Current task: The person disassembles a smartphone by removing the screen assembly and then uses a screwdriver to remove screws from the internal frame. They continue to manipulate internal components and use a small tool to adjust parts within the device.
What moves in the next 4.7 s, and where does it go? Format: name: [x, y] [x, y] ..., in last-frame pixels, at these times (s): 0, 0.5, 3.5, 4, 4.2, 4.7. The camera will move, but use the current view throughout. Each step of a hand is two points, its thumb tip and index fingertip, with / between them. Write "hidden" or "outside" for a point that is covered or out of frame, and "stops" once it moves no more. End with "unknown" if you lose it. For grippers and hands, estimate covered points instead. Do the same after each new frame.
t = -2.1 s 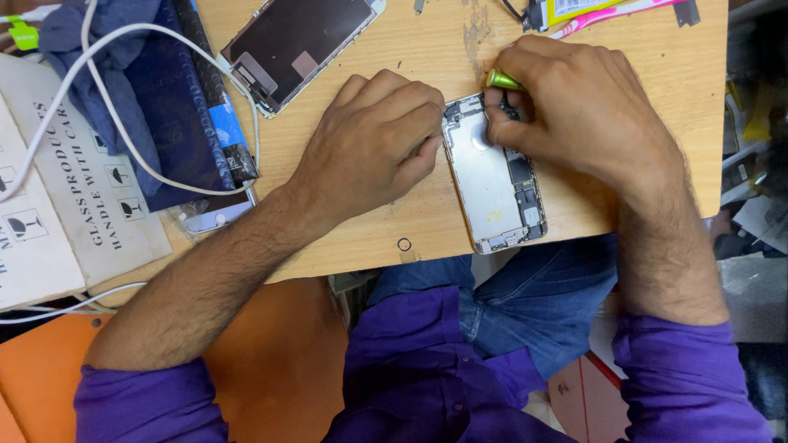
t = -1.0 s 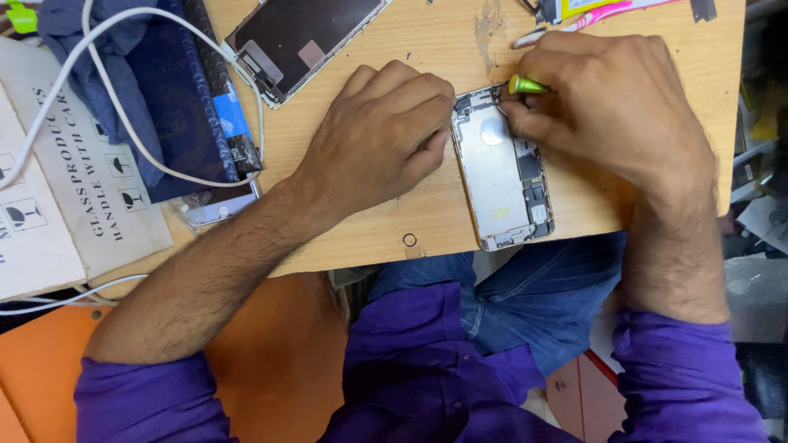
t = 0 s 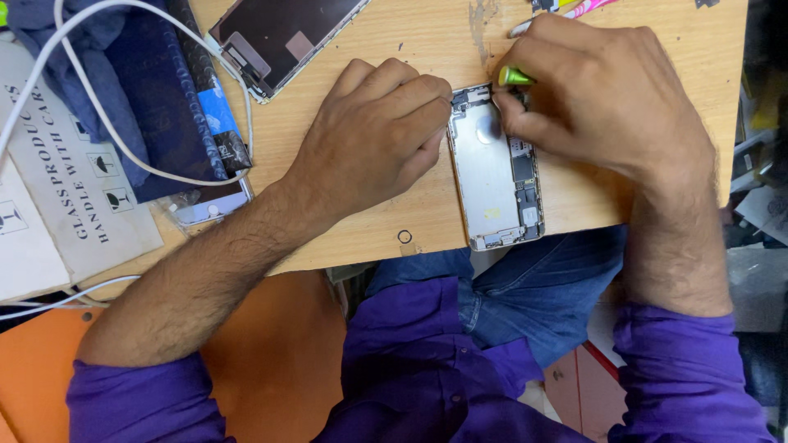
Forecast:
green metal precision screwdriver: [513, 78] [495, 98] [637, 35] [555, 41] [558, 42] [550, 35]
left hand: [437, 134]/[439, 117] [440, 134]/[439, 119] [439, 110]/[441, 92] [443, 112]/[454, 95] stops
right hand: [498, 108]/[507, 78] [487, 111]/[479, 89] outside/[625, 40] outside [586, 5]/[562, 6] [545, 46]/[556, 11]

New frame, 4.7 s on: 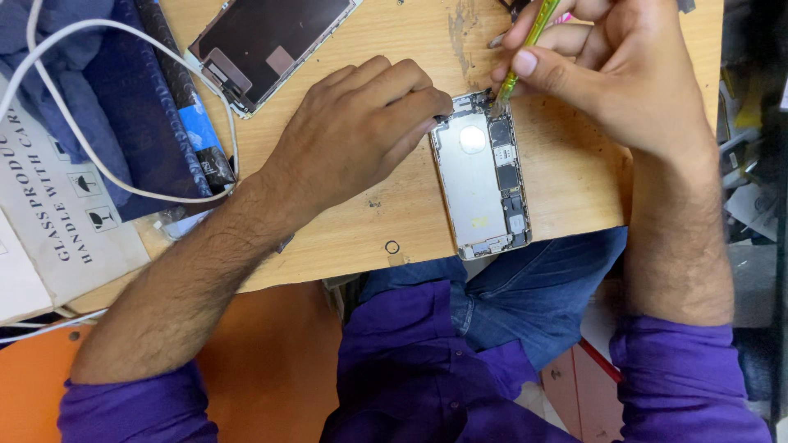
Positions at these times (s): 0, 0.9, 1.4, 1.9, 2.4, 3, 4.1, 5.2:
green metal precision screwdriver: [529, 43] [567, 24] [605, 99] [595, 120] [567, 148] [561, 137] [576, 134] [592, 140]
left hand: [429, 126]/[435, 109] [430, 134]/[441, 105] [453, 213]/[443, 176] [455, 209]/[445, 169] [458, 208]/[445, 165] [457, 208]/[448, 162] [455, 206]/[447, 164] [496, 191]/[489, 169]
right hand: [526, 54]/[535, 19] outside [563, 131]/[716, 62] [558, 140]/[667, 82] [553, 148]/[603, 125] [566, 146]/[601, 115] [553, 137]/[607, 102] [564, 151]/[676, 110]

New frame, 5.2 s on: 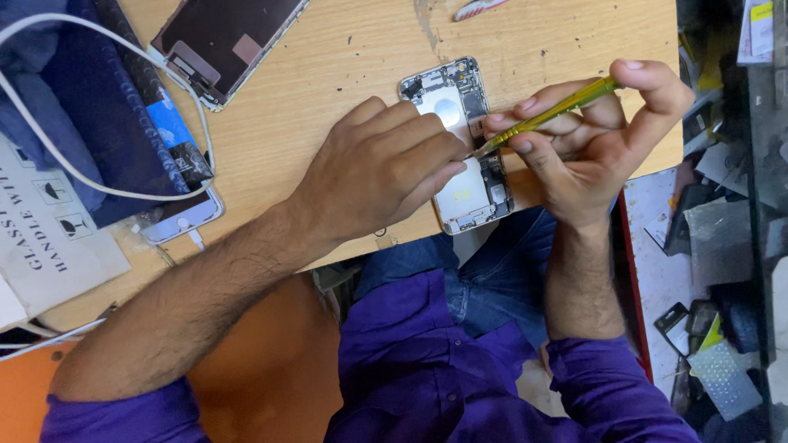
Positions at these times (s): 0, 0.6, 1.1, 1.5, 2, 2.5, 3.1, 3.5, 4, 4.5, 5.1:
green metal precision screwdriver: [548, 114] [596, 91] [583, 88] [582, 80] [629, 3] [596, 1] outside outside outside outside [627, 13]
left hand: [461, 173]/[452, 152] [355, 71]/[348, 69] [409, 51]/[406, 47] [412, 34]/[425, 17] [417, 117]/[400, 60] [410, 136]/[392, 73] [410, 139]/[385, 86] [407, 138]/[385, 82] [407, 138]/[383, 83] [404, 131]/[389, 80] [402, 132]/[390, 81]
right hand: [525, 129]/[622, 76] [563, 113]/[675, 77] [549, 104]/[624, 65] [554, 101]/[606, 62] [577, 47]/[562, 35] [537, 10]/outside outside [437, 38]/[438, 24] [491, 32]/[501, 7] [587, 29]/[591, 22] [590, 49]/[597, 32]

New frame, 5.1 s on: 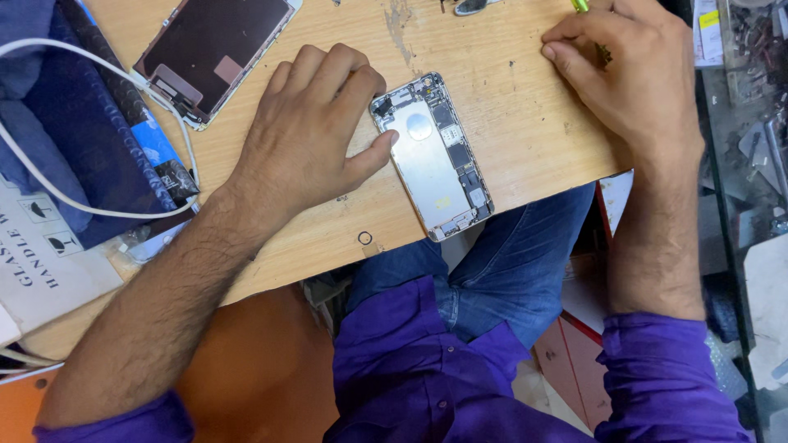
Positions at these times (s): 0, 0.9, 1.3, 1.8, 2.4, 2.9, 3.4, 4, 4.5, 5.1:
green metal precision screwdriver: [589, 22] [601, 112] [598, 82] [689, 68] [587, 78] [561, 61] [533, 43] [499, 80] [528, 108] [511, 59]
right hand: [558, 56]/[563, 41] [592, 118]/[590, 87] [581, 102]/[585, 66] [630, 67]/[662, 20] [595, 71]/[585, 48] [769, 143]/[748, 153] [510, 75]/outside [474, 103]/[534, 30] [501, 126]/[581, 67] [493, 82]/[571, 13]

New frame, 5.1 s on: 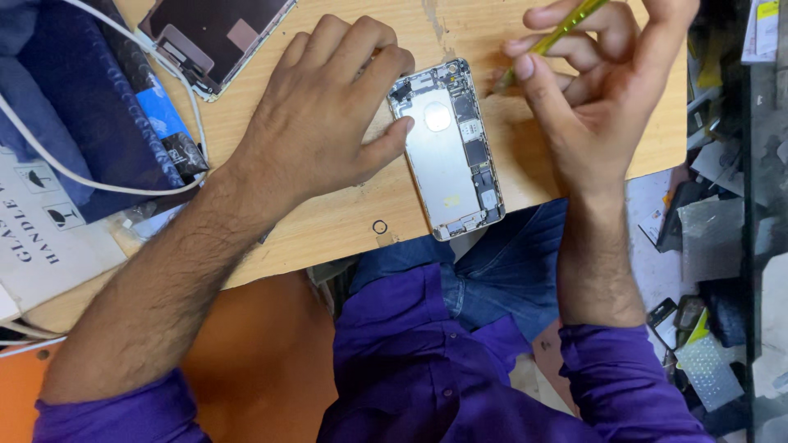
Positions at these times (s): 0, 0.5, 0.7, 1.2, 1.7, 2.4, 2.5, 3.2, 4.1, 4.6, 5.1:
green metal precision screwdriver: [550, 39] [480, 14] [474, 11] [456, 54] [474, 25] [441, 36] [461, 30] [461, 27] outside outside outside
left hand: [402, 128]/[397, 74] [404, 132]/[395, 72] [407, 133]/[398, 69] [403, 131]/[397, 70] [402, 130]/[393, 69] [403, 132]/[394, 69] [403, 132]/[394, 69] [406, 131]/[395, 68] [408, 128]/[401, 62] [407, 126]/[401, 62] [410, 126]/[401, 51]
right hand: [526, 64]/outside [458, 43]/outside [455, 48]/outside [437, 69]/[470, 22] [435, 44]/outside [428, 48]/outside [434, 54]/outside [451, 54]/outside [634, 3]/outside [599, 5]/outside [613, 25]/[627, 6]

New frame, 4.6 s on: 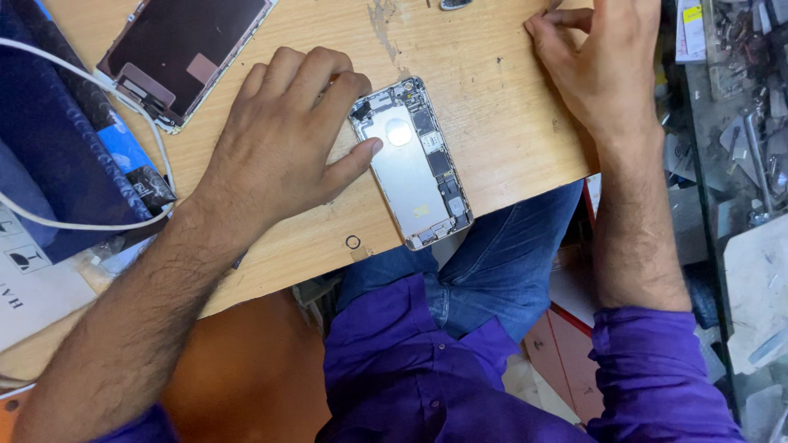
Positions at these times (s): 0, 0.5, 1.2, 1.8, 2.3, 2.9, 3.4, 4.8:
green metal precision screwdriver: [570, 11] [549, 15] [250, 169] [250, 169] [250, 169] hidden hidden hidden
orange precision screwdriver: hidden hidden hidden hidden hidden [424, 62] [422, 63] [404, 82]
left hand: [372, 149]/[360, 91] [375, 150]/[358, 81] [314, 46]/[272, 29] [325, 110]/[252, 21] [332, 86]/[292, 59] [370, 159]/[343, 101] stops
right hand: [542, 25]/outside [551, 45]/[560, 28] [369, 74]/[368, 54] unknown

